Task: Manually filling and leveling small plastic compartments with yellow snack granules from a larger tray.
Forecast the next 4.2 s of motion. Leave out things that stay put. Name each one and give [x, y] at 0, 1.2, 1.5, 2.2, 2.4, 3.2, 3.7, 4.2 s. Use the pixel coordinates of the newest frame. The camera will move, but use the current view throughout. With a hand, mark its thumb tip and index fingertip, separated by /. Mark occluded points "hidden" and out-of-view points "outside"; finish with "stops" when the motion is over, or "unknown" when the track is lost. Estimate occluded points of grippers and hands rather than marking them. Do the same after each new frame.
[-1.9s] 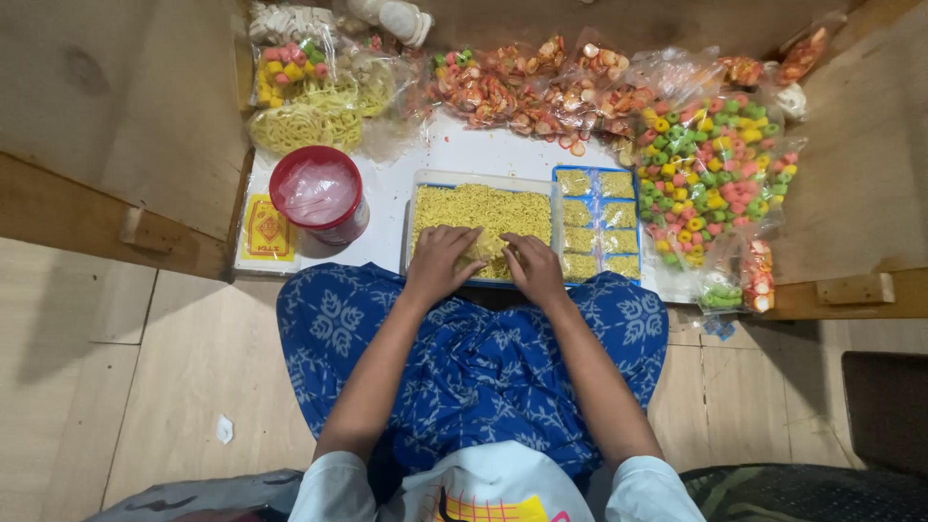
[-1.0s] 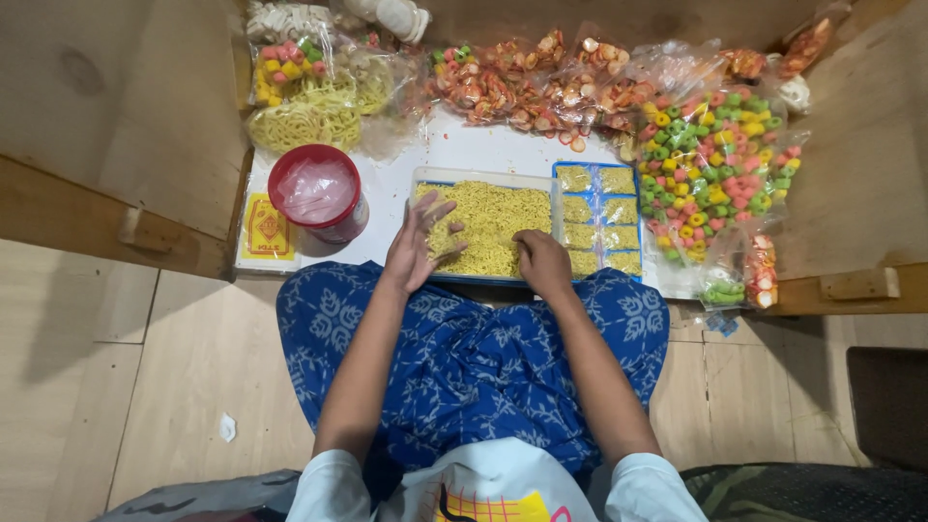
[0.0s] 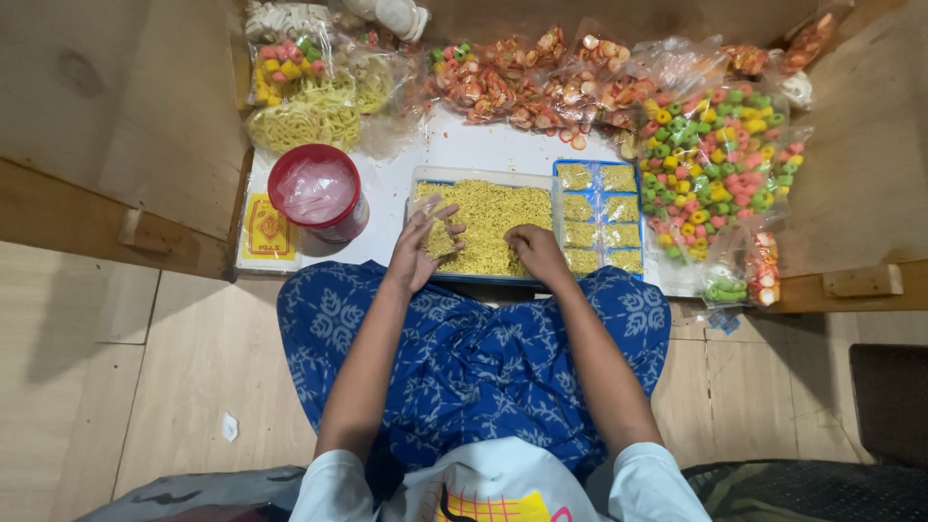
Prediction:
small clear bag of yellow granules: [438, 236] [474, 247] [484, 249] [456, 233] [439, 233] [476, 249] [488, 238] [445, 233]
left hand: [431, 220]/[437, 198] [487, 260]/[482, 222] [489, 262]/[489, 226] [462, 234]/[464, 208] [427, 212]/[446, 197] [490, 263]/[492, 225] [485, 259]/[478, 236] [441, 228]/[438, 215]
right hand: [518, 242]/[505, 237] [543, 237]/[531, 236] [521, 244]/[510, 245] [552, 226]/[539, 219] [537, 237]/[527, 226] [470, 284]/[480, 262] [484, 260]/[494, 233] [534, 225]/[534, 218]

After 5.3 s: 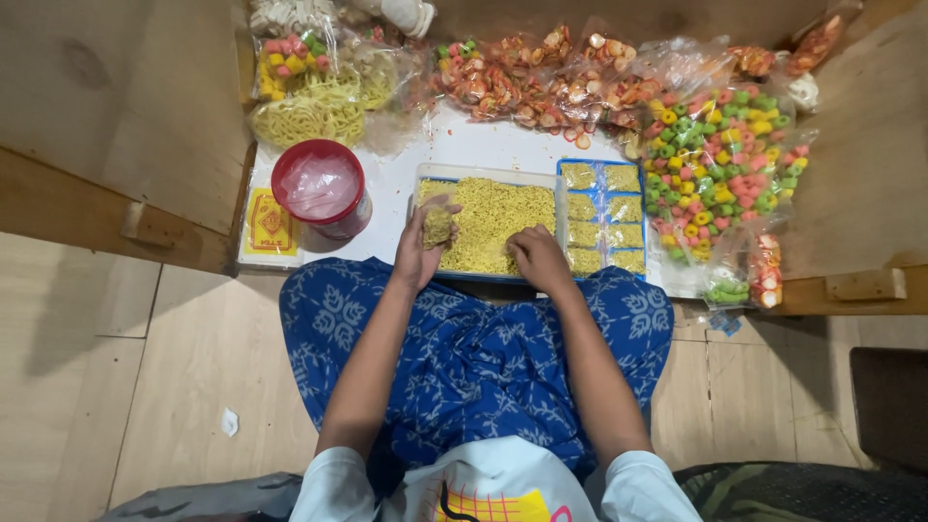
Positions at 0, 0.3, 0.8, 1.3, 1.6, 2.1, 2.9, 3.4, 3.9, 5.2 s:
small clear bag of yellow granules: [436, 225] [451, 228] [470, 242] [465, 240] [458, 235] [468, 240] [483, 232] [492, 238] [490, 244] [582, 207]
small clear plastic scoop: [504, 240] [500, 243] [538, 228] [521, 225] [505, 246] hidden hidden hidden hidden hidden
left hand: [418, 206]/[442, 195] [445, 219]/[450, 201] [482, 247]/[482, 228] [472, 235]/[478, 219] [440, 215]/[464, 210] [485, 258]/[480, 212] [483, 252]/[473, 235] [484, 256]/[481, 235] [484, 253]/[482, 236] [459, 228]/[464, 213]
right hand: [511, 247]/[507, 249] [524, 239]/[519, 242] [562, 228]/[552, 230] [542, 231]/[537, 227] [507, 241]/[510, 226] [469, 275]/[481, 247] [486, 258]/[494, 239] [492, 253]/[506, 259] [485, 262]/[495, 256] [580, 204]/[597, 197]

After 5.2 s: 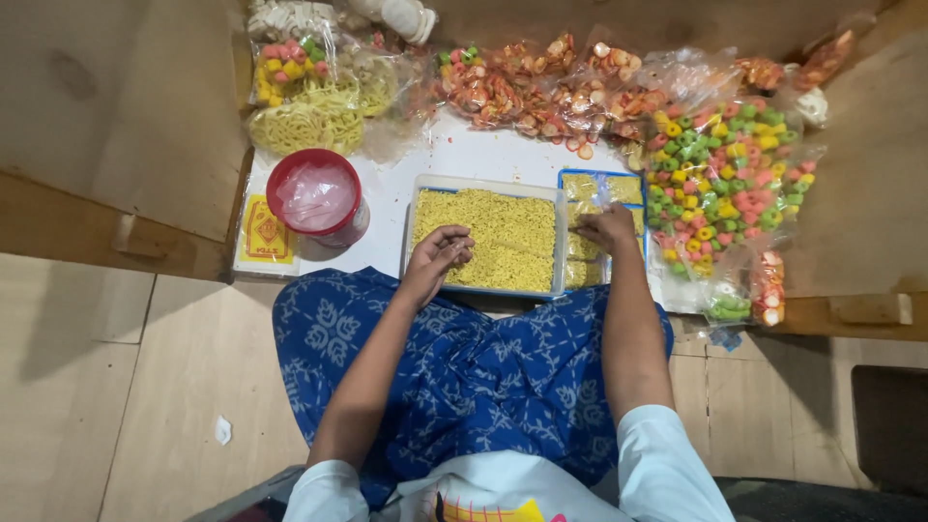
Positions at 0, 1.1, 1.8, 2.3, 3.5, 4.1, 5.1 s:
small clear bag of yellow granules: hidden hidden hidden hidden [468, 228] [484, 232] [468, 267]
left hand: [461, 245]/[465, 229] [465, 248]/[470, 233] [460, 245]/[459, 230] [324, 217]/[304, 197] [462, 257]/[449, 233] [473, 253]/[471, 245] [446, 243]/[460, 231]
right hand: [584, 217]/[601, 210] [588, 223]/[617, 218] [585, 222]/[588, 209] [589, 215]/[594, 206] [476, 273]/[480, 258] [494, 262]/[492, 248] [493, 268]/[483, 252]

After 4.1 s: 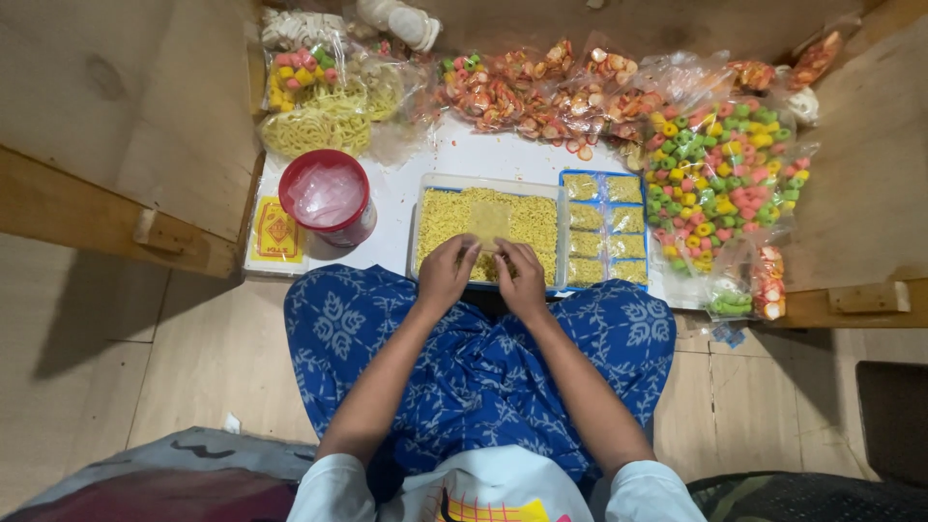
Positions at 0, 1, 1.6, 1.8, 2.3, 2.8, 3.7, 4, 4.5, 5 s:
small clear bag of yellow granules: [487, 225] [472, 259] [477, 261] [480, 256] stops
left hand: [476, 245]/[474, 238] [450, 235]/[463, 223] [461, 239]/[467, 228] [462, 238]/[462, 221] [452, 234]/[462, 235] [458, 235]/[462, 231] [497, 274]/[492, 229] [496, 280]/[494, 231] [497, 277]/[494, 234] [495, 272]/[488, 228]

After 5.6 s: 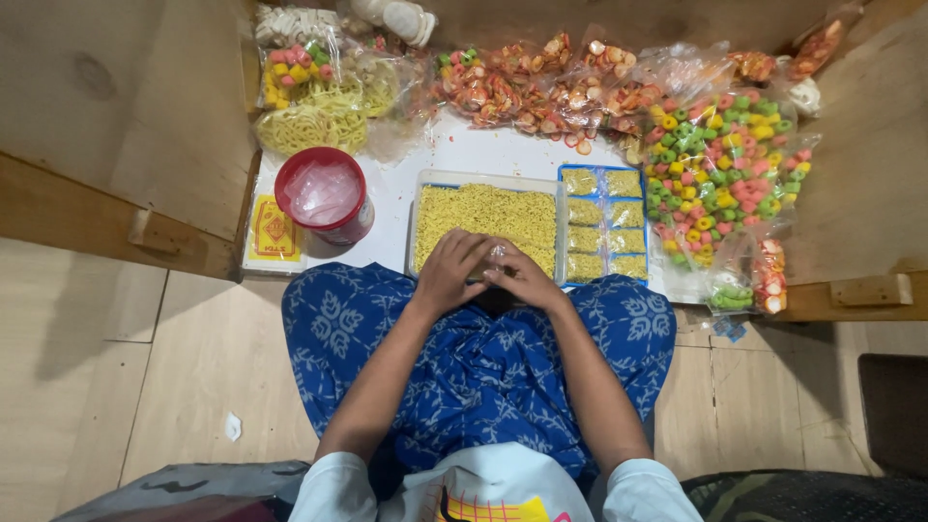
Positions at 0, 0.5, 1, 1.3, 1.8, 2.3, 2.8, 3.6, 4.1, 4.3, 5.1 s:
small clear bag of yellow granules: [490, 261] [490, 262] [489, 263] [477, 250] [427, 231] [428, 229] [436, 227] [446, 234] [448, 242] [451, 243] [457, 242]
small clear plastic scoop: hidden hidden hidden hidden [512, 242] [509, 234] [504, 220] [496, 229] stops
left hand: [492, 276]/[496, 239] [493, 277]/[496, 240] [492, 281]/[496, 242] [489, 264]/[475, 225] [443, 230]/[422, 199] [441, 230]/[422, 201] [457, 236]/[434, 203] [466, 243]/[442, 209] [474, 250]/[449, 212] [476, 252]/[454, 212] [478, 250]/[461, 212]
right hand: [483, 275]/[477, 264] [482, 281]/[477, 269] [481, 278]/[477, 274] [499, 254]/[492, 241] [514, 247]/[518, 237] [520, 238]/[515, 230] [527, 229]/[513, 213] [521, 233]/[510, 227] [521, 231]/[514, 224] [520, 230]/[515, 223] [527, 230]/[524, 222]

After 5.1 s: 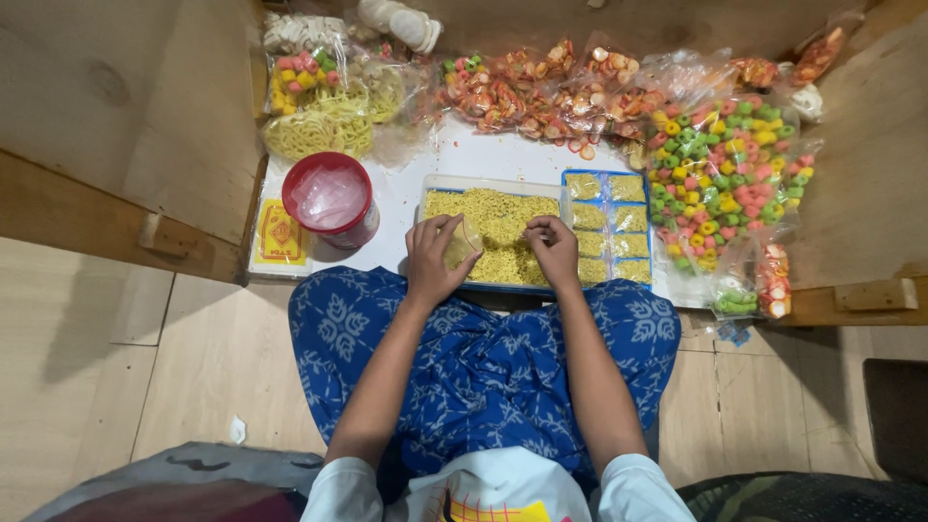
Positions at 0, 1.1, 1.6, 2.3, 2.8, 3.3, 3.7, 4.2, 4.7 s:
small clear bag of yellow granules: [460, 244] [471, 249] [430, 230] stops
small clear plastic scoop: [506, 231] [501, 240] [543, 232] [529, 239] [515, 248] [517, 242] [515, 246] [513, 252] [509, 258]
left hand: [481, 252]/[464, 215] [485, 262]/[476, 221] [432, 222]/[433, 198] [420, 230]/[414, 198] [432, 238]/[414, 197] [440, 243]/[420, 198] [435, 242]/[417, 207] [419, 227]/[416, 195] [416, 225]/[416, 194]
right hand: [530, 232]/[527, 223] [524, 237]/[523, 235] [565, 237]/[562, 229] [549, 243]/[538, 233] [534, 255]/[518, 246] [536, 252]/[524, 239] [536, 257]/[520, 244] [535, 261]/[519, 250] [529, 264]/[515, 258]

